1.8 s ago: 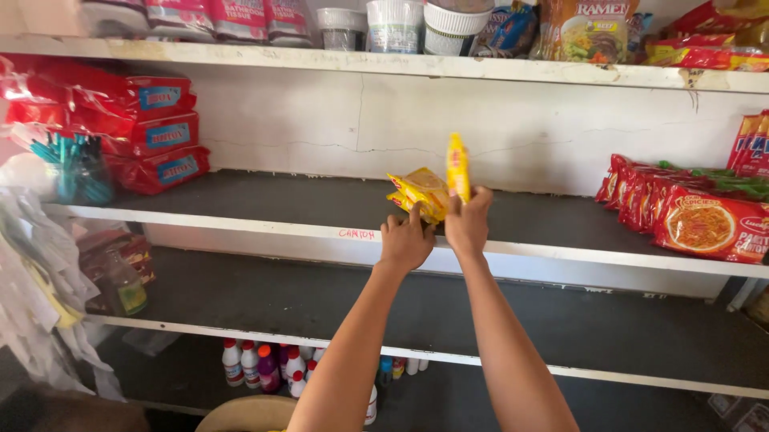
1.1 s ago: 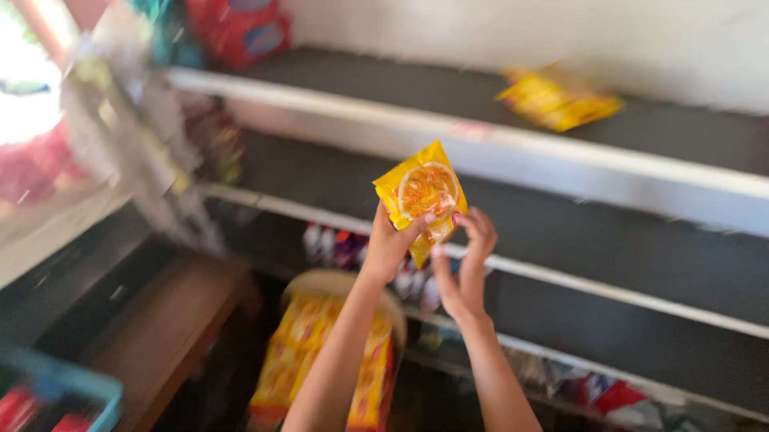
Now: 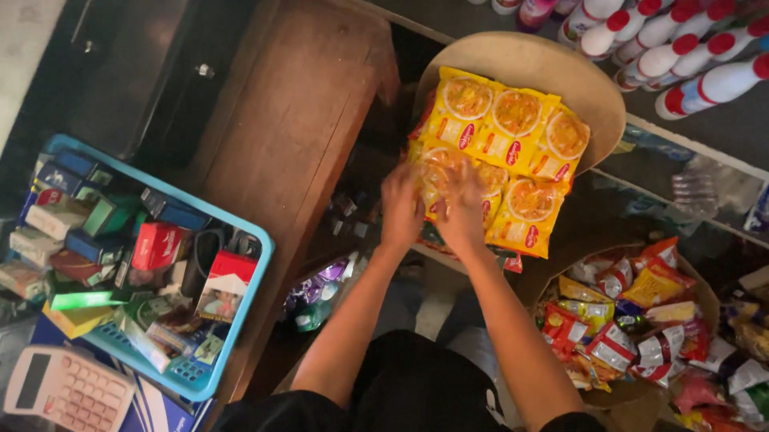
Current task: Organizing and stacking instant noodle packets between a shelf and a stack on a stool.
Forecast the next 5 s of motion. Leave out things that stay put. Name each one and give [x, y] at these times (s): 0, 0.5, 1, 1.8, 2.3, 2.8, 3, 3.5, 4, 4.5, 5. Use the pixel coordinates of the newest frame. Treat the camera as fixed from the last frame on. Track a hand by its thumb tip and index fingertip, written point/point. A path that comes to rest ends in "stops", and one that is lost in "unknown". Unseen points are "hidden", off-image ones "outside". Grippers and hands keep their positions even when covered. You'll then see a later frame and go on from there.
yellow noodle packet: hidden hidden hidden hidden hidden hidden hidden [639, 202] [514, 184] [511, 157] [510, 177]
left hand: [418, 199]/[410, 165] [429, 216]/[422, 178] [518, 196]/[527, 138] unknown
right hand: [441, 201]/[449, 168] [430, 210]/[432, 174] [530, 203]/[544, 160] unknown

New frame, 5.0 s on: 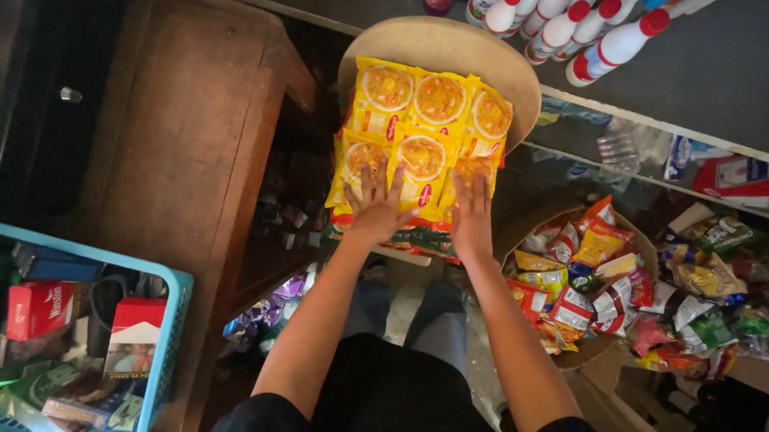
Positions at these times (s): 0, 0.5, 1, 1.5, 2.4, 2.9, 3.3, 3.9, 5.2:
yellow noodle packet: hidden hidden hidden hidden hidden hidden outside [397, 189] [366, 179]
left hand: [418, 213]/[400, 164] [411, 211]/[402, 168] [417, 225]/[410, 173] [633, 153]/[760, 12] unknown
right hand: [455, 210]/[454, 175] [424, 218]/[431, 172] [425, 221]/[428, 175] [653, 170]/[735, 75] unknown

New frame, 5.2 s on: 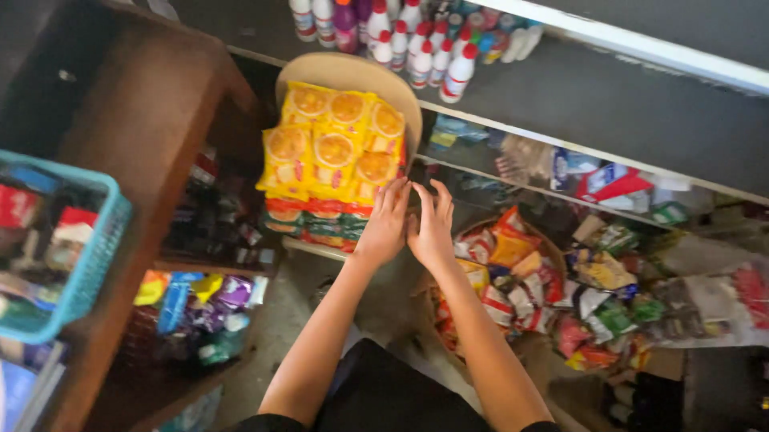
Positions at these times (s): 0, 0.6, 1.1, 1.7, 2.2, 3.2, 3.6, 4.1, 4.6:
left hand: [406, 221]/[408, 182] [468, 227]/[479, 190] [512, 217]/[527, 182] [700, 190]/[744, 145] outside outside outside outside outside
right hand: [416, 217]/[418, 183] [477, 230]/[489, 195] [521, 218]/[539, 182] [709, 195]/[754, 154] outside outside outside outside outside

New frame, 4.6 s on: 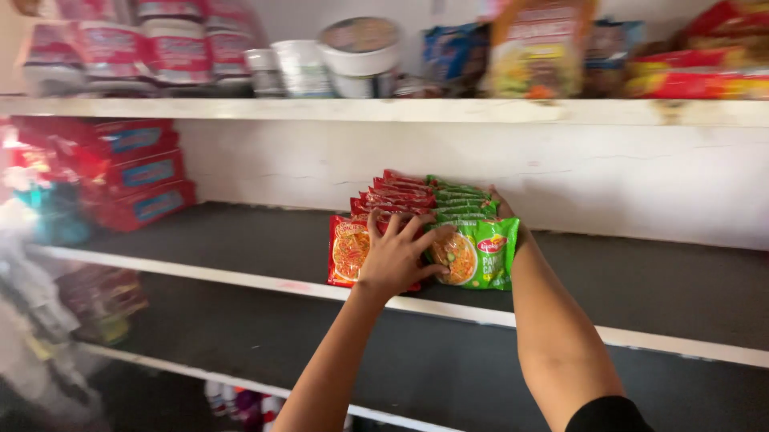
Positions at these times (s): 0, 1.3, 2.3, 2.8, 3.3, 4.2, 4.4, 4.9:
bunch of red and green noodle packets: [423, 218] [291, 212] [292, 200] stops
green noodle packet: [473, 253] [317, 238] [298, 342] outside outside [217, 411] [195, 399] outside
red noodle packet: [361, 252] [239, 235] [253, 208] stops
left hand: [446, 270]/[450, 227] [305, 239]/[291, 210] [281, 338]/[289, 303] outside outside outside/[205, 431] outside/[199, 406] [227, 332]/[220, 289]
right hand: [505, 214]/[488, 211] [353, 238]/[379, 216] [377, 321]/[375, 324] outside outside outside/[215, 429] outside/[209, 410] [235, 329]/[228, 304]

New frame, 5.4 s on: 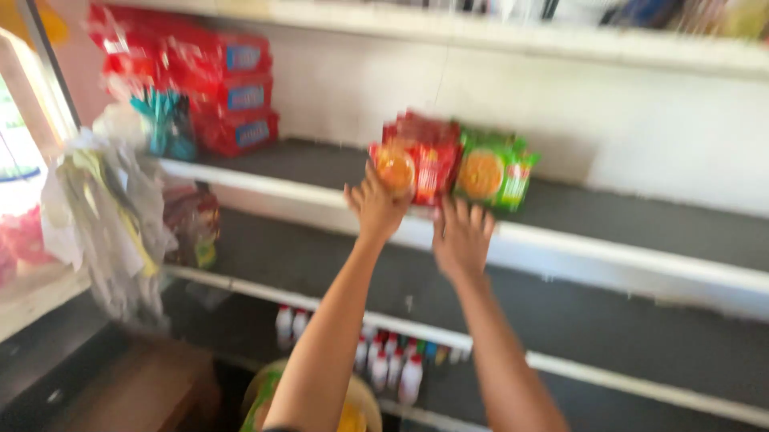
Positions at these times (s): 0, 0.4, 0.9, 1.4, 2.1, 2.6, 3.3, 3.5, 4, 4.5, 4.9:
green noodle packet: [264, 400] [264, 400] [264, 400] [264, 400] [294, 366] [287, 355] stops
red noodle packet: [411, 170] [408, 177] [399, 189] [334, 242] [349, 378] [329, 367] stops
left hand: [413, 191]/[365, 162] [410, 196]/[365, 164] [400, 205]/[363, 181] [335, 261]/[329, 244] [304, 412]/[305, 401] [304, 409]/[307, 373] [309, 403]/[307, 371] [326, 372]/[323, 344] [385, 251]/[400, 216] [412, 204]/[369, 166] [407, 193]/[383, 175]
right hand: [437, 214]/[445, 192] [435, 222]/[438, 207] [422, 230]/[434, 208] [364, 285]/[375, 259] [354, 386]/[361, 380] [316, 389]/[323, 367] [318, 385]/[326, 368] [326, 367]/[329, 348] [410, 253]/[406, 226] [431, 203]/[429, 186] [426, 208]/[431, 189]

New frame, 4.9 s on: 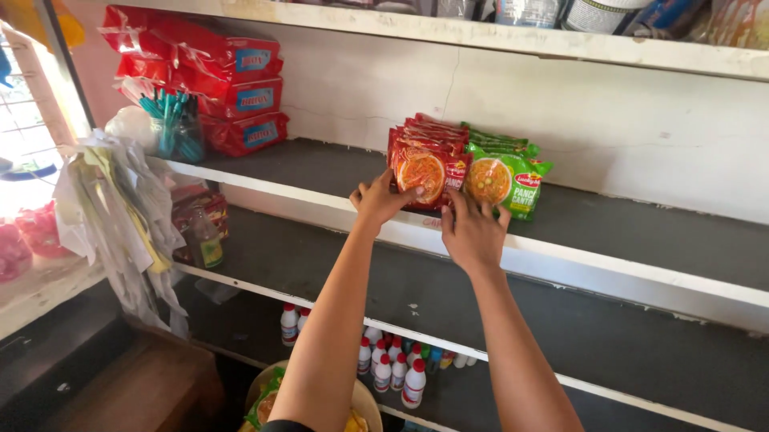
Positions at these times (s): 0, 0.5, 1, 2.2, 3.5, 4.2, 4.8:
red noodle packet: [430, 176] [363, 173] [336, 366] [373, 371] [333, 420] stops
red noodle packet: hidden [403, 164] [403, 164] [403, 164] [403, 164] [409, 157] [293, 203]
left hand: [426, 193]/[400, 174] [364, 180]/[365, 167] [344, 364]/[352, 330] [338, 419]/[349, 383] [417, 192]/[406, 149] [413, 175]/[391, 163] [312, 209]/[301, 187]
right hand: [446, 210]/[453, 189] [455, 233]/[467, 208] [357, 381]/[367, 353] [366, 401]/[364, 370] [433, 198]/[424, 176] [438, 212]/[453, 168] [437, 206]/[442, 180]

